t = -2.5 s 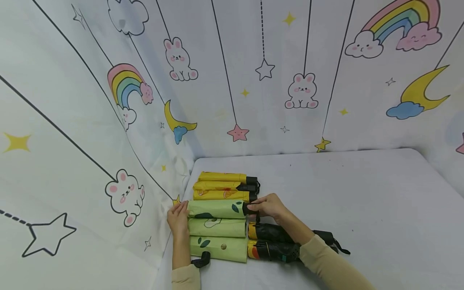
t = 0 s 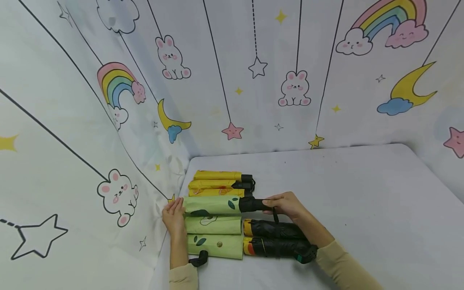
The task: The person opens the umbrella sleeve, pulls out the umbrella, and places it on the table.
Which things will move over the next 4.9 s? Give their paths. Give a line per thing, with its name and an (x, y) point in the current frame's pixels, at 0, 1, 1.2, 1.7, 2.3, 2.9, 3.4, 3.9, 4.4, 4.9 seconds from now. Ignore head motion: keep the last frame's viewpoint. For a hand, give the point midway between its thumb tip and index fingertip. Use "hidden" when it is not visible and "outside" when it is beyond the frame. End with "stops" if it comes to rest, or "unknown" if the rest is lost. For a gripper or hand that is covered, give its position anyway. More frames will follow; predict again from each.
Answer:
black and pink folded umbrella: (234, 205) (239, 205) (240, 205) (243, 205) (244, 206) (247, 206) (252, 207) (256, 207) (263, 207) (268, 207)
right hand: (264, 203) (270, 203) (271, 203) (273, 203) (275, 204) (279, 204) (283, 205) (287, 205) (295, 205) (300, 205)

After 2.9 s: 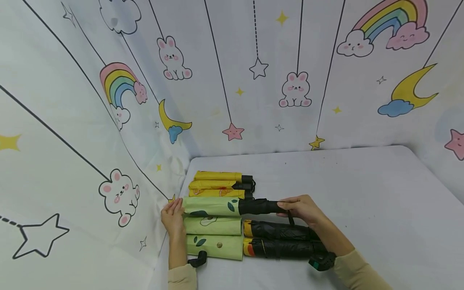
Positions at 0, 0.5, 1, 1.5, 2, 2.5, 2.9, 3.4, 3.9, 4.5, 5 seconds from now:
black and pink folded umbrella: (248, 207) (252, 207) (257, 207) (264, 208) (268, 208) (274, 209) (279, 210) (282, 211) (284, 214) stops
right hand: (280, 204) (284, 205) (288, 205) (296, 205) (300, 206) (306, 207) (311, 209) (316, 210) (318, 213) (316, 215) (319, 213)

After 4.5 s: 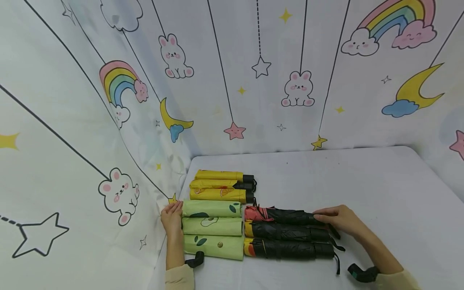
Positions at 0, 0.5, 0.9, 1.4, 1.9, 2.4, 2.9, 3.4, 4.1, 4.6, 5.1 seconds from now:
left hand: (176, 206) (176, 205) (175, 205) (176, 202) (179, 196) (184, 192) (187, 192) (188, 192) (187, 194) stops
right hand: (317, 217) (320, 214) (316, 205) (297, 197) (274, 191) (265, 190) (259, 191) (255, 196) (254, 199) (251, 198) (248, 193)

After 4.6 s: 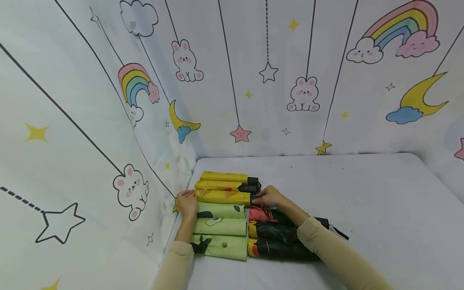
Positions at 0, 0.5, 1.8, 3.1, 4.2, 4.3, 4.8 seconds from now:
black and yellow folded umbrella: (228, 197) (227, 195) (228, 195) (232, 195) (237, 193) (238, 193) (242, 194)
right hand: (256, 199) (252, 194) (253, 193) (260, 193) (267, 191) (268, 191) (271, 191)

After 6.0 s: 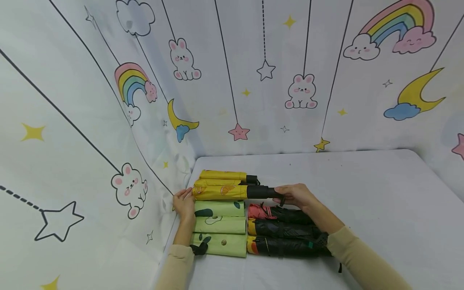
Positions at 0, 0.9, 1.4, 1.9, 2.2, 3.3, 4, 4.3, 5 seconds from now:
black and yellow folded umbrella: (247, 192) (251, 192) (254, 191) (260, 192) (264, 192) (274, 194) (283, 195) (285, 196) (288, 200)
right hand: (277, 189) (282, 191) (284, 190) (290, 191) (294, 191) (305, 193) (313, 196) (316, 197) (319, 200)

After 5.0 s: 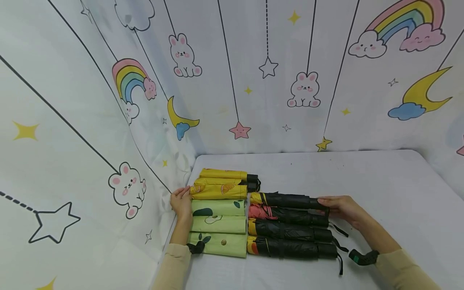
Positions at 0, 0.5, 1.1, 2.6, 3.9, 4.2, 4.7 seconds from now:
left hand: (188, 191) (188, 191) (188, 187) (192, 181) stops
right hand: (321, 201) (319, 203) (316, 201) (264, 186) (256, 189) (256, 189) (256, 185)

